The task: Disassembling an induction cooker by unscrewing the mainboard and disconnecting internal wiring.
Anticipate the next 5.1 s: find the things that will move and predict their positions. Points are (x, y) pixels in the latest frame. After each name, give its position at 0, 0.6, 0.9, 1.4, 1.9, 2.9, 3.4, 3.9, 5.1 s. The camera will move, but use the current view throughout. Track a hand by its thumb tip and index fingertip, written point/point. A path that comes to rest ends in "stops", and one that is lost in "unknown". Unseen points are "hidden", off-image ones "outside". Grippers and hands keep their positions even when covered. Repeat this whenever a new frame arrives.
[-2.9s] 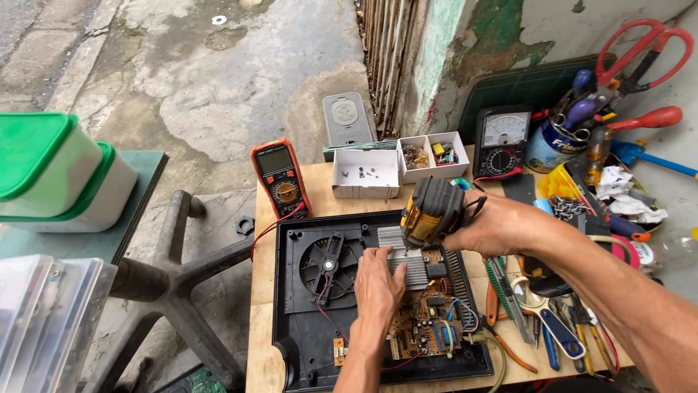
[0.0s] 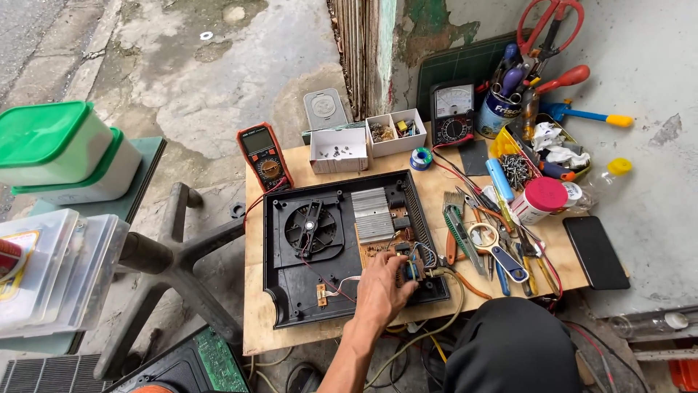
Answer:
brown mainboard with heatsink: (387, 240) (391, 238) (391, 236) (394, 230) (394, 224) (387, 236) (394, 236) (389, 241) (389, 243)
left hand: (413, 283)/(404, 258) (415, 287)/(404, 261) (415, 285)/(403, 262) (414, 283)/(405, 261) (418, 286)/(408, 263) (375, 228)/(356, 232) (378, 221)/(375, 236) (370, 227)/(369, 241) (375, 215)/(357, 228)
right hand: (608, 363)/(598, 344) (458, 283)/(455, 272) (453, 278)/(447, 274) (450, 268)/(444, 266) (428, 242)/(423, 241) (423, 238)/(414, 229) (440, 251)/(424, 235) (445, 272)/(433, 250) (448, 282)/(437, 264)

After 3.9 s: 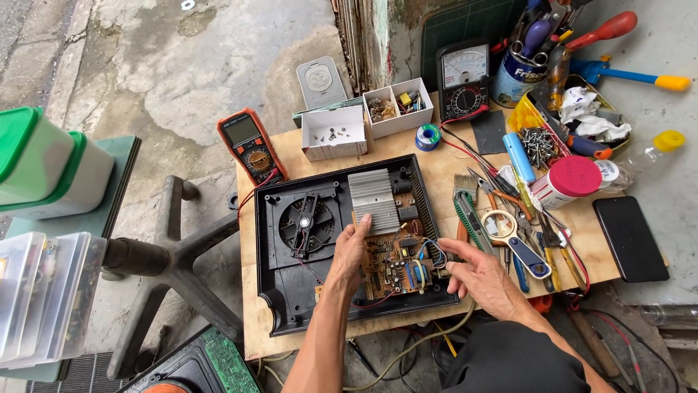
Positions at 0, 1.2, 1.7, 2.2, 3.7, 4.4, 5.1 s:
olive power cord: (460, 322) (456, 324) (452, 327) (438, 334) (444, 331) (416, 342) (390, 366)
left hand: (370, 217)/(370, 230) (373, 206)/(356, 217) (358, 209)/(357, 221) (359, 215)/(351, 217) (355, 208)/(358, 223) (361, 285)/(359, 277) (369, 283)/(368, 276)
right hand: (453, 266)/(440, 240) (457, 275)/(444, 255) (436, 275)/(436, 269) (435, 272)/(436, 270) (436, 275)/(437, 271) (438, 277)/(439, 273) (389, 300)/(382, 273)

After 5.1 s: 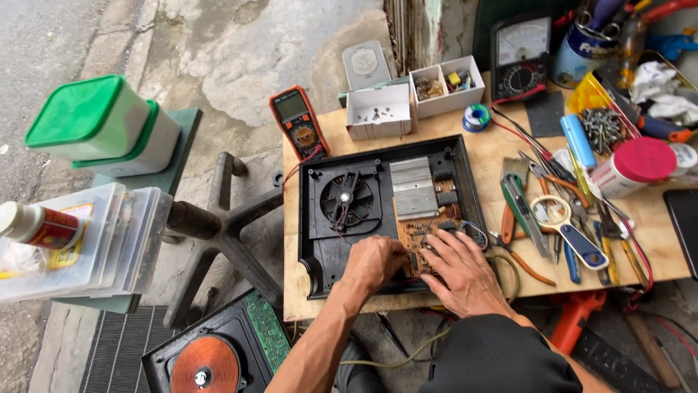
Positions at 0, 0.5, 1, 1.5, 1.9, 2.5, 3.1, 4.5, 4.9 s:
white ribbon cable with connector: hidden hidden hidden hidden hidden hidden (362, 266) (381, 252) (381, 252)
left hand: (407, 261)/(407, 254) (403, 255)/(398, 262) (406, 260)/(400, 260) (407, 260)/(402, 258) (404, 264)/(401, 259) (404, 265)/(398, 264) (398, 263)/(399, 266) (428, 276)/(428, 271) (434, 270)/(427, 277)
right hand: (427, 278)/(422, 250) (428, 272)/(424, 252) (427, 272)/(425, 258) (427, 273)/(425, 259) (426, 272)/(426, 260) (427, 271)/(427, 259) (428, 270)/(426, 259) (458, 271)/(446, 249) (455, 274)/(446, 245)

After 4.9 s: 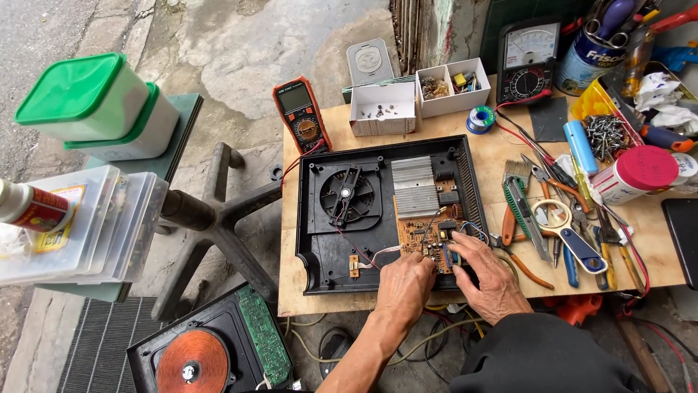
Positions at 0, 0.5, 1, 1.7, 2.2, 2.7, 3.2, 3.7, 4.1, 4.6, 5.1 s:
left hand: (432, 269)/(425, 276) (430, 266)/(426, 271) (420, 278)/(422, 273) (419, 268)/(413, 275) (422, 268)/(415, 276) (419, 272)/(415, 274) (425, 274)/(420, 273) (419, 268)/(416, 268) (423, 270)/(423, 265) (426, 264)/(424, 268) (434, 268)/(423, 273)
right hand: (454, 273)/(447, 243) (454, 271)/(447, 242) (462, 259)/(453, 241) (427, 261)/(431, 279) (430, 261)/(428, 280) (426, 259)/(422, 274) (443, 239)/(442, 255) (437, 272)/(437, 255) (456, 270)/(456, 253) (464, 259)/(471, 267) (460, 258)/(471, 261)

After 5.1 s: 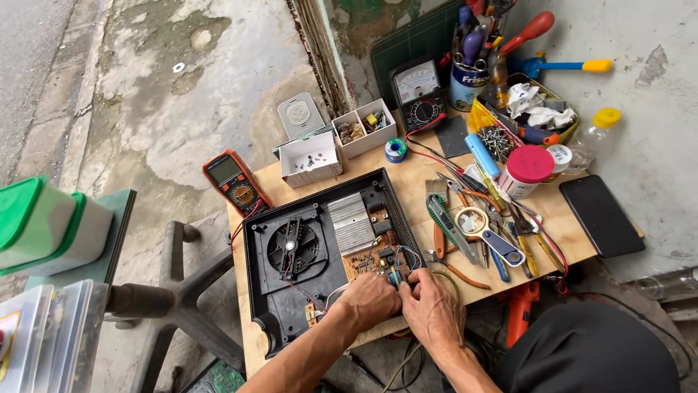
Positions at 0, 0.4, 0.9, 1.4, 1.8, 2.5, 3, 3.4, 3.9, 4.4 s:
olive power cord: (411, 356) (411, 356) (411, 356) (411, 356) (411, 356) (411, 356) (411, 356) (411, 356) (417, 343) (426, 335)
thin red fan wire: (306, 296) (307, 296) (307, 295) hidden hidden (286, 308) stops
left hand: (385, 300)/(375, 308) (381, 302)/(371, 315) (387, 304)/(372, 312) (345, 296)/(353, 291) (309, 307)/(321, 275) (344, 240)/(342, 255) (342, 241)/(339, 259) (348, 250)/(342, 260) (346, 247)/(342, 259) (339, 237)/(342, 247)
right hand: (402, 286)/(412, 286) (394, 282)/(411, 283) (393, 280)/(412, 283) (392, 283)/(410, 285) (389, 283)/(402, 261) (393, 292)/(401, 269) (401, 288)/(404, 269) (423, 293)/(406, 270) (429, 285)/(419, 263) (439, 270)/(435, 261)

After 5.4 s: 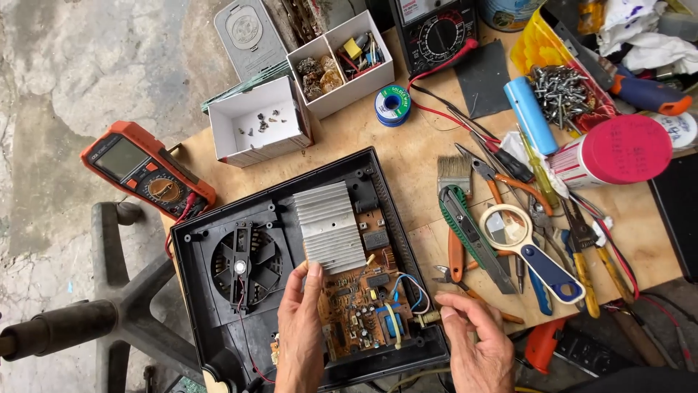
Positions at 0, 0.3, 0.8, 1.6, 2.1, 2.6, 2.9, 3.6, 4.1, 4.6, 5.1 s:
brown mainboard with heatsink: (349, 271) (348, 278) (340, 278) (349, 278) (348, 281) (349, 287) (350, 301) (351, 302) (350, 293) (345, 286) (332, 307)
olive power cord: (428, 372) (421, 386) outside outside outside outside outside outside outside outside outside
left hand: (314, 268)/(324, 264) (311, 271)/(319, 267) (305, 286)/(311, 276) (301, 281)/(312, 264) (275, 326)/(265, 311) (264, 321)/(270, 318) (311, 319)/(317, 313) (326, 298)/(322, 333) (302, 288)/(326, 292) (291, 297)/(327, 319) (287, 304)/(316, 332)
right hand: (446, 311)/(438, 297) (429, 323)/(429, 301) (418, 326)/(428, 294) (417, 333)/(428, 297) (417, 334)/(430, 300) (419, 336)/(429, 302) (447, 348)/(443, 322) (437, 370)/(420, 341) (436, 365)/(416, 333) (405, 257)/(394, 236) (389, 287)/(369, 265)

